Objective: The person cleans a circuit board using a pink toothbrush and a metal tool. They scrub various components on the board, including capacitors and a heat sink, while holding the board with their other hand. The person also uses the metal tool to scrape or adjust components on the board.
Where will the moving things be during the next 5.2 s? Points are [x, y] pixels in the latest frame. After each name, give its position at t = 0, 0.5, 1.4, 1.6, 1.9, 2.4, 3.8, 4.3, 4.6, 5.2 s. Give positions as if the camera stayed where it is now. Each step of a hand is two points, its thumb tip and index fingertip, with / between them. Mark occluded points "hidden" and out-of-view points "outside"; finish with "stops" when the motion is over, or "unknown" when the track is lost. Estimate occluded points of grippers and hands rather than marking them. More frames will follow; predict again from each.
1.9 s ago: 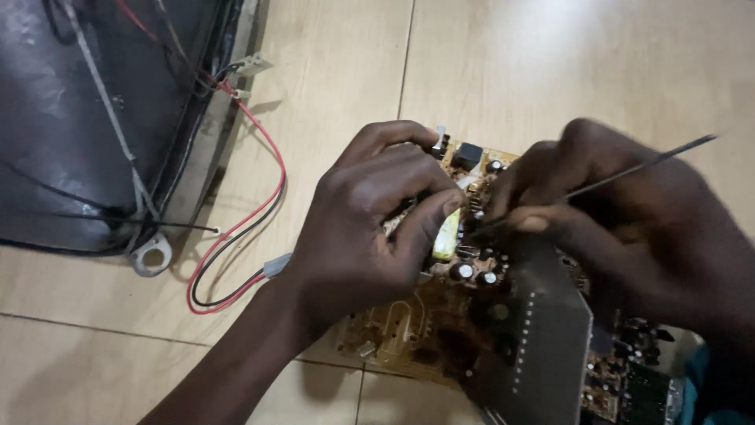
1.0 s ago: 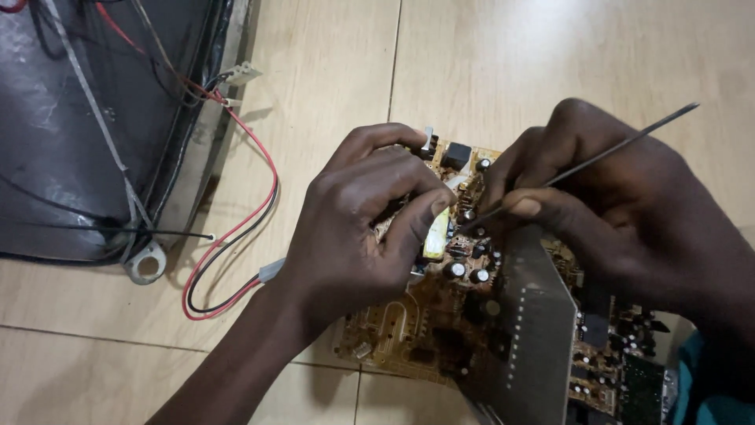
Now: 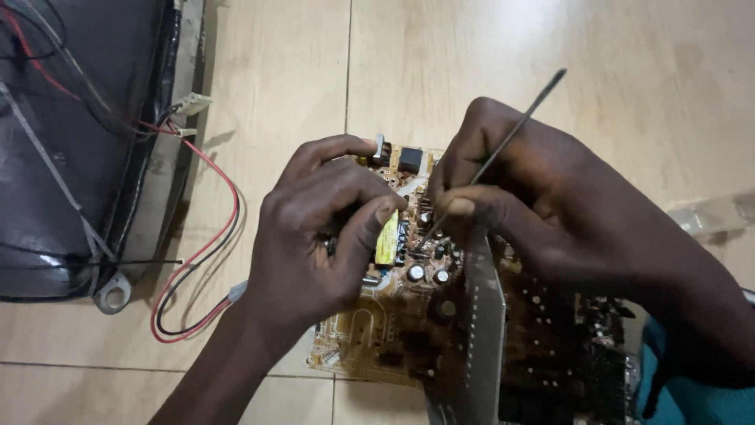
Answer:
circuit board with heat sink: [467, 295] [459, 288] [472, 285] [459, 283] [461, 280] [473, 273] [469, 275] [453, 292] [470, 363] hidden
thin metal scraping tool: [491, 159] [493, 167] [509, 209] [545, 171] [524, 188] [541, 184] [554, 147] hidden hidden hidden
left hand: [388, 198]/[393, 215] [387, 198]/[391, 213] [388, 197]/[399, 212] [382, 198]/[390, 215] [383, 196]/[394, 214] [388, 197]/[402, 211] [385, 194]/[397, 213] [365, 191]/[376, 203] [339, 202]/[378, 201] [156, 403]/[224, 323]
right hand: [447, 196]/[451, 206] [441, 204]/[450, 210] [451, 234]/[446, 246] [479, 198]/[484, 203] [449, 227]/[471, 235] [471, 200]/[492, 232] [472, 176]/[491, 191] unknown

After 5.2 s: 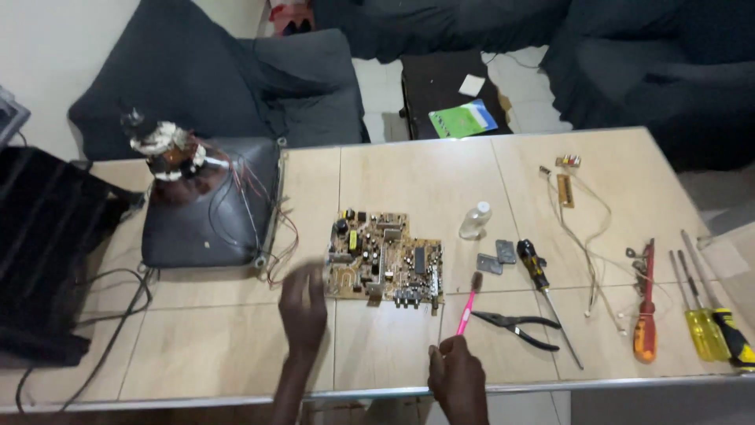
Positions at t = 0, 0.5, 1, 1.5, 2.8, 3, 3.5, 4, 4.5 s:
circuit board with heat sink: [382, 260] [382, 260] [375, 269] [371, 261] [303, 254] [301, 256] [314, 263] [318, 256] [315, 254]
pink toothbrush: [466, 312] [466, 312] [478, 329] [473, 319] [399, 298] [396, 291] [395, 285] [392, 277] [400, 276]
left hand: [315, 275]/[323, 266] [365, 336]/[354, 313] [377, 296]/[377, 273] [349, 270]/[351, 265] [317, 267]/[300, 236] [354, 306]/[304, 241] [357, 293]/[324, 241] stops
right hand: [434, 349]/[443, 355] [463, 349]/[476, 373] [468, 356]/[482, 367] [481, 337]/[478, 340] [412, 310]/[414, 311] [409, 304]/[409, 298] [406, 287]/[403, 284] [404, 280]/[401, 278] [416, 284]/[412, 281]

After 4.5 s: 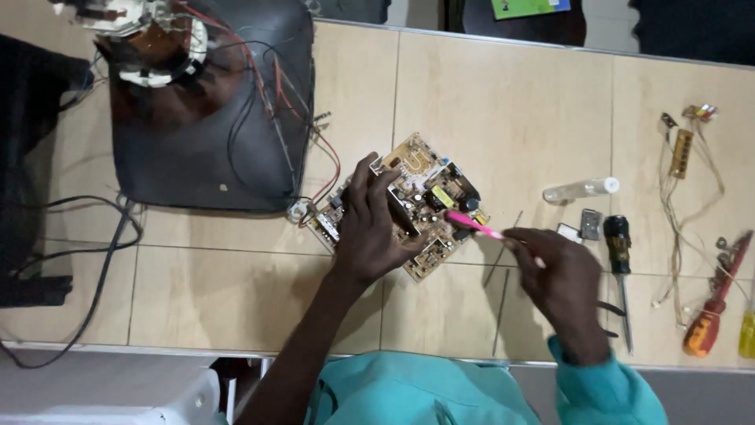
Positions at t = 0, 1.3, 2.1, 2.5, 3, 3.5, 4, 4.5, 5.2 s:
pink toothbrush: [495, 235] [456, 232] [482, 241] [478, 236] [476, 241] [473, 242] [475, 242] [472, 247] [477, 244]
right hand: [510, 244]/[502, 236] [469, 250]/[457, 230] [492, 256]/[487, 246] [485, 249]/[478, 239] [485, 245]/[474, 244] [483, 261]/[468, 242] [487, 261]/[477, 245] [491, 269]/[475, 246] [495, 279]/[479, 251]

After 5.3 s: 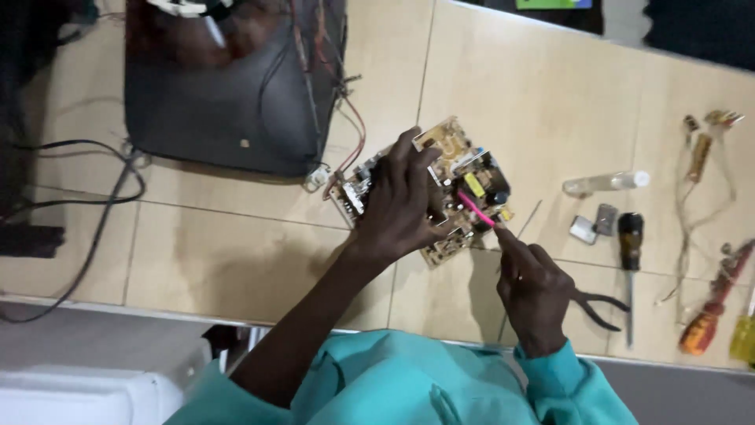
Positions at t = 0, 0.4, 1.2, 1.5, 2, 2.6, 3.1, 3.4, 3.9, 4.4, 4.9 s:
circuit board with heat sink: [421, 195] [430, 199] [431, 192] [418, 196] [426, 199] [432, 205] [427, 203] [442, 218] [434, 227] [407, 213] [385, 200]
pink toothbrush: [494, 226] [499, 233] [500, 225] [490, 230] [540, 250] [542, 233] [485, 180] [527, 202] [516, 223] [573, 269] [549, 284]
left hand: [458, 217]/[439, 148] [461, 222]/[443, 150] [467, 219]/[442, 152] [458, 222]/[440, 154] [460, 223]/[437, 154] [397, 242]/[366, 215] [373, 239]/[352, 225] [413, 271]/[380, 209] [460, 259]/[465, 248] [413, 284]/[428, 257] [360, 291]/[408, 264]
right hand: [507, 259]/[496, 231] [504, 257]/[497, 235] [509, 258]/[499, 233] [520, 260]/[508, 230] [550, 271]/[551, 249] [528, 246]/[528, 237] [484, 198]/[491, 199] [512, 219]/[501, 227] [507, 246]/[496, 244] [581, 303]/[574, 268] [561, 324]/[557, 287]

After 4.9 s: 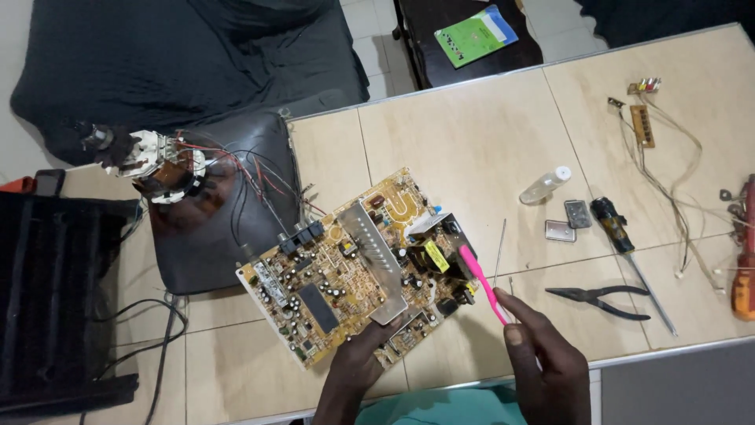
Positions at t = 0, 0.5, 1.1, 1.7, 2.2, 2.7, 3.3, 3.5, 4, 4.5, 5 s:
pink toothbrush: [492, 297] [476, 307] [468, 309] [473, 304] [441, 299] [442, 284] [475, 330] [460, 293] [474, 302] [527, 314] [477, 327]
left hand: [368, 358]/[399, 320] [378, 354]/[404, 313] [371, 353]/[397, 310] [371, 340]/[397, 305] [388, 297]/[402, 284] [384, 327]/[400, 296] [373, 326]/[397, 294] [387, 322]/[404, 301] [375, 347]/[406, 306] [378, 359]/[410, 311] [407, 344]/[412, 308]
right hand: [514, 330]/[501, 297] [493, 332]/[481, 300] [483, 331]/[472, 301] [491, 337]/[476, 299] [454, 336]/[432, 293] [457, 314]/[440, 275] [491, 351]/[474, 316] [471, 316]/[461, 287] [490, 330]/[478, 301] [541, 338]/[538, 317] [495, 349]/[489, 330]

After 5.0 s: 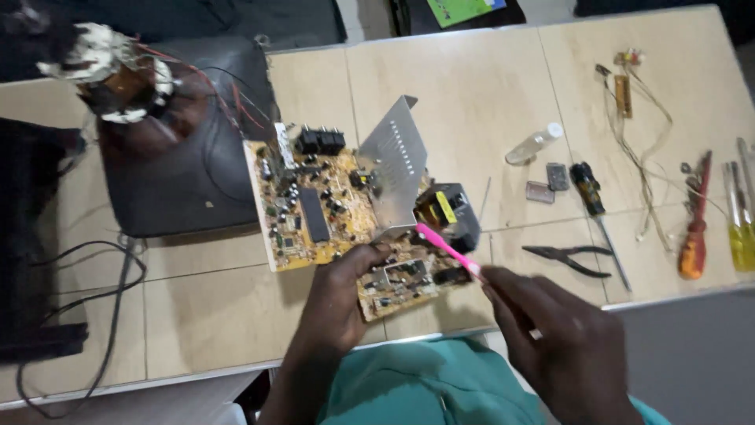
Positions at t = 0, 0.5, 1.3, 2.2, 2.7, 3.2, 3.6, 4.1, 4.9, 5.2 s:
circuit board with heat sink: [363, 220] [371, 213] [362, 219] [358, 215] [348, 214] [358, 214] [354, 214] [378, 231] [356, 221] [357, 226]
pink toothbrush: [475, 269] [471, 274] [467, 251] [446, 257] [449, 290] [492, 298] [488, 305] [504, 288] [504, 295] [495, 309]
left hand: [398, 289]/[406, 253] [422, 311]/[406, 251] [377, 290]/[409, 262] [373, 290]/[387, 265] [353, 283]/[365, 266] [354, 270]/[365, 260] [377, 288]/[374, 259] [380, 290]/[383, 266] [370, 290]/[374, 277] [349, 306]/[370, 296]
right hand: [492, 290]/[487, 271] [493, 296]/[486, 295] [484, 286]/[468, 249] [470, 294]/[449, 263] [475, 320]/[452, 298] [501, 332]/[491, 300] [507, 334]/[491, 309] [522, 307]/[510, 284] [530, 324]/[516, 293] [508, 323]/[483, 301]

